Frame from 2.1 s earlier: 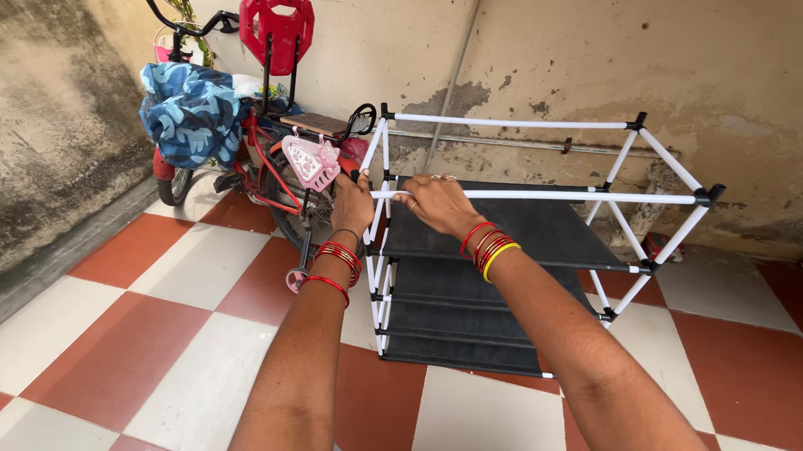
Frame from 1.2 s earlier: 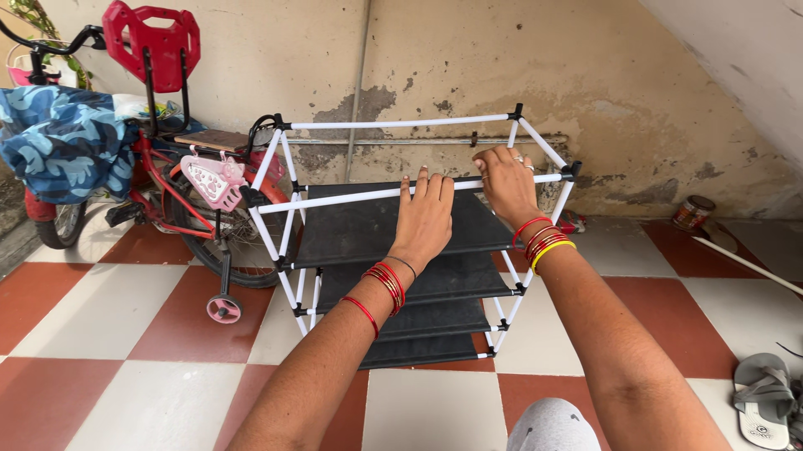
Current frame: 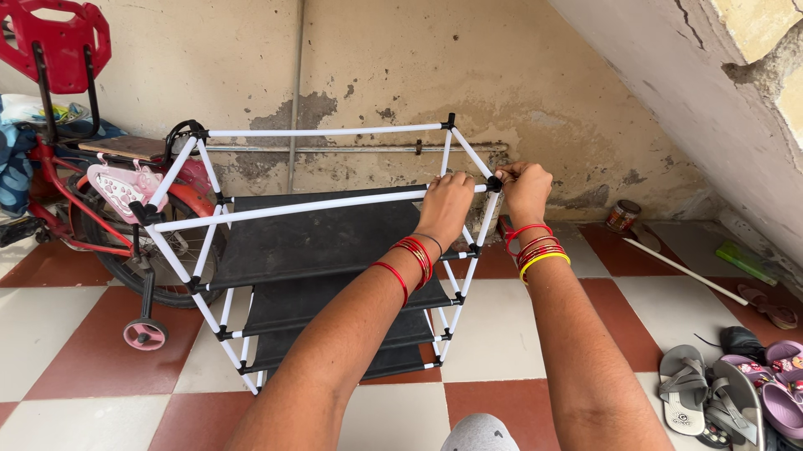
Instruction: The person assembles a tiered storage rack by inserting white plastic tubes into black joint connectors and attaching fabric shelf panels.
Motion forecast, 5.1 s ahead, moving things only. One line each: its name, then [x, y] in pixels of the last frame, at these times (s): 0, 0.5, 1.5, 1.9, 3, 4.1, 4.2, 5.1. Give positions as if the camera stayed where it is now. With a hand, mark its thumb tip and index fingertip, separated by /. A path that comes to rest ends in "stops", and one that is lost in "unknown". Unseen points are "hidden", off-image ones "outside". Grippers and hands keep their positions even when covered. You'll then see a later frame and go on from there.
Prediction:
white plastic tube: [324, 204] [316, 204] [312, 206] [315, 202] [318, 208] [245, 275] [222, 278] [87, 298]
tiered rack with black fabric shelves: [336, 263] [334, 266] [330, 265] [331, 267] [338, 263] [362, 269] stops
left hand: [454, 203]/[465, 189] [466, 197]/[466, 189] [467, 192]/[471, 185] [463, 194]/[472, 188] [448, 196]/[457, 190] [370, 240]/[381, 234] [357, 253]/[370, 244] [255, 362]/[256, 342]
right hand: [500, 173]/[501, 169] [499, 172]/[502, 169] [501, 171]/[502, 170] [502, 171]/[503, 170] [502, 169]/[504, 169] [411, 218]/[407, 220] [402, 226]/[392, 227] [299, 343]/[286, 345]

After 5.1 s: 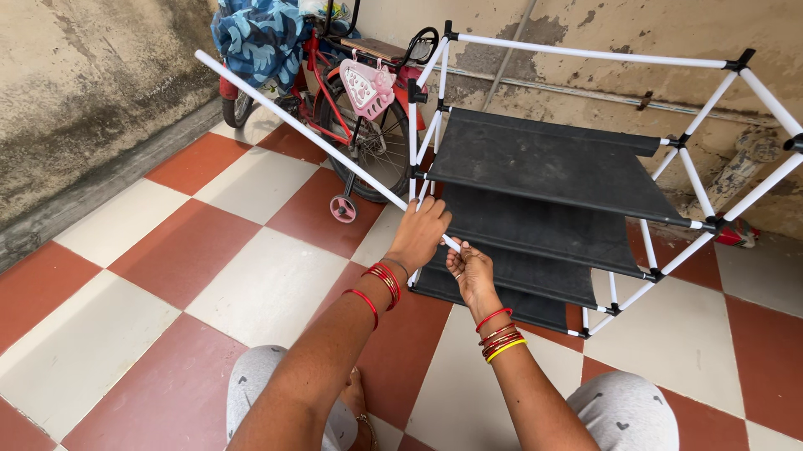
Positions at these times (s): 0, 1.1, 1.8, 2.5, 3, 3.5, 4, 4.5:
white plastic tube: [329, 150] [369, 202] [384, 256] [377, 266] [375, 262] stops
left hand: [435, 238]/[442, 221] [410, 308]/[409, 307] [404, 326]/[400, 328] [394, 329]/[386, 326] [389, 329]/[384, 332] [384, 338]/[384, 332] [390, 319]/[391, 313] [406, 283]/[410, 280]
right hand: [464, 242]/[453, 241] [419, 313]/[413, 313] [407, 332]/[402, 334] [401, 339]/[395, 337] [398, 337]/[393, 337] [396, 342]/[395, 338] [402, 323]/[400, 316] [418, 296]/[415, 285]

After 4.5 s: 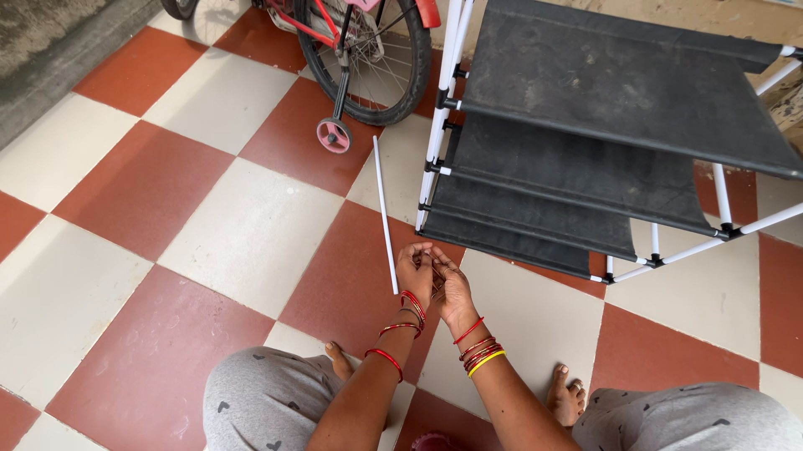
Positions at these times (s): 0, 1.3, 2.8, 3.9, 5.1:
tiered rack with black fabric shelves: [596, 144] [596, 144] [590, 159] [571, 173] [575, 179]
left hand: [425, 252]/[429, 247] [458, 101]/[437, 64] [406, 45]/[446, 90] outside [463, 2]/outside
right hand: [438, 263]/[433, 249] [489, 123]/[483, 99] [489, 51]/[476, 33] [416, 48]/[413, 35] outside

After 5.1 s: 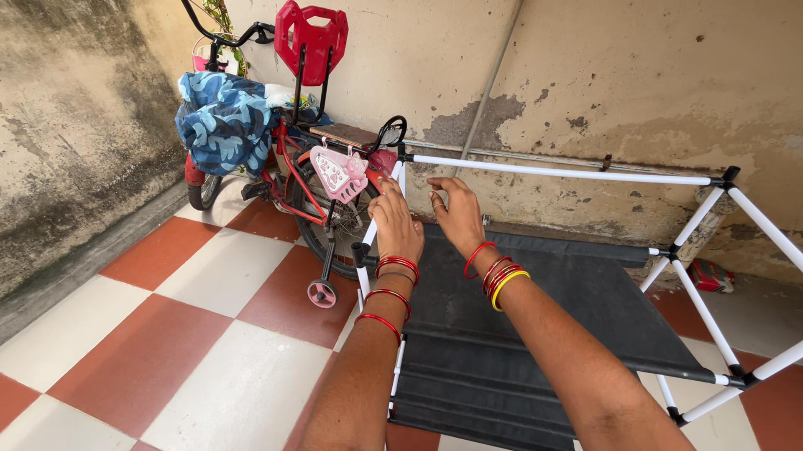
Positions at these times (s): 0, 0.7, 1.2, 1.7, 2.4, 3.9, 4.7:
tiered rack with black fabric shelves: [540, 326] [534, 322] [533, 316] stops
left hand: [412, 220]/[385, 180] [407, 212]/[386, 176] [400, 205]/[389, 171] [401, 207]/[391, 173] [398, 209]/[390, 176] [399, 209]/[393, 173] [390, 212]/[390, 176]
right hand: [432, 193]/[430, 181] [421, 167]/[424, 154] [430, 162]/[425, 157] [435, 165]/[424, 161] [426, 169]/[427, 163] [432, 165]/[430, 167] [423, 167]/[433, 164]

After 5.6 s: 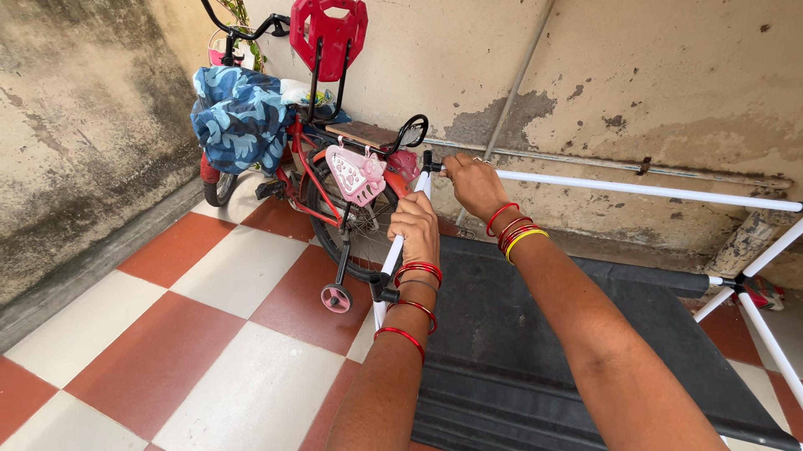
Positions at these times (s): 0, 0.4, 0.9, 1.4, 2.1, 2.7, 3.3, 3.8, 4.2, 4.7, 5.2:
white plastic tube: [617, 187] [613, 190] [608, 191] [612, 189] [597, 192] [592, 193] [601, 198] [601, 198] [591, 190] [583, 188] [568, 185]
tiered rack with black fabric shelves: [571, 348] [566, 350] [567, 349] [568, 349] [557, 350] [568, 365] [563, 365] [553, 361] [550, 356] [562, 358] [573, 356]
left hand: [399, 207]/[397, 209] [395, 201]/[395, 211] [394, 201]/[395, 209] [392, 201]/[398, 212] [402, 209]/[387, 204] [543, 237]/[538, 187] [672, 280]/[680, 232] [729, 279]/[750, 240] [765, 236]/[780, 220] [753, 219]/[771, 207] [747, 203]/[760, 193]
right hand: [457, 174]/[450, 167] [441, 166]/[448, 175] [437, 174]/[444, 165] [431, 172]/[449, 172] [487, 193]/[491, 167] [622, 205]/[632, 176] [801, 244]/outside outside outside outside outside

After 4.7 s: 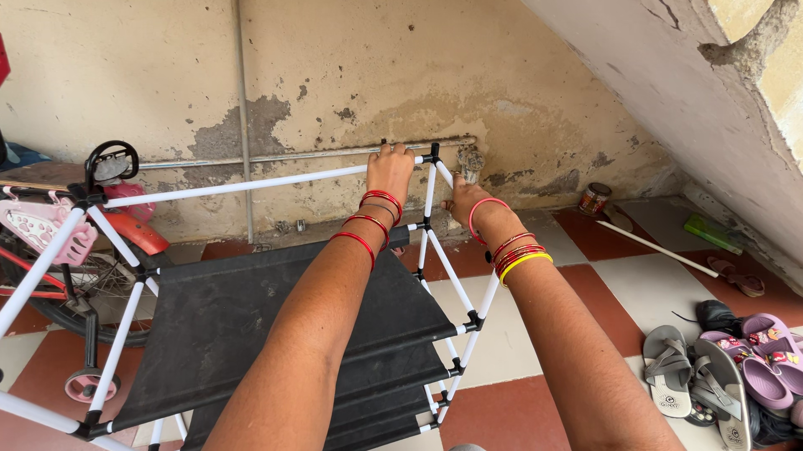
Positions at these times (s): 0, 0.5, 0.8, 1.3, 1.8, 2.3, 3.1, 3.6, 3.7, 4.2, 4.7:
white plastic tube: [270, 182] [262, 182] [259, 186] [259, 190] [255, 189] [269, 198] [270, 211] [284, 239] [292, 247] [298, 241] [303, 234]
left hand: [395, 173]/[403, 161] [395, 161]/[400, 151] [395, 155]/[400, 150] [389, 168]/[397, 156] [374, 166]/[376, 165] [373, 174]/[375, 169] [377, 175]/[378, 177] [382, 190]/[381, 183] [385, 191]/[382, 185] [370, 217]/[368, 193] [297, 260]/[291, 238]
right hand: [442, 203]/[460, 182] [447, 206]/[461, 179] [450, 205]/[459, 182] [453, 206]/[462, 184] [454, 208]/[463, 183] [456, 207]/[462, 181] [458, 208]/[463, 184] [457, 210]/[464, 189] [459, 210]/[464, 191] [452, 212]/[464, 169] [356, 251]/[363, 203]

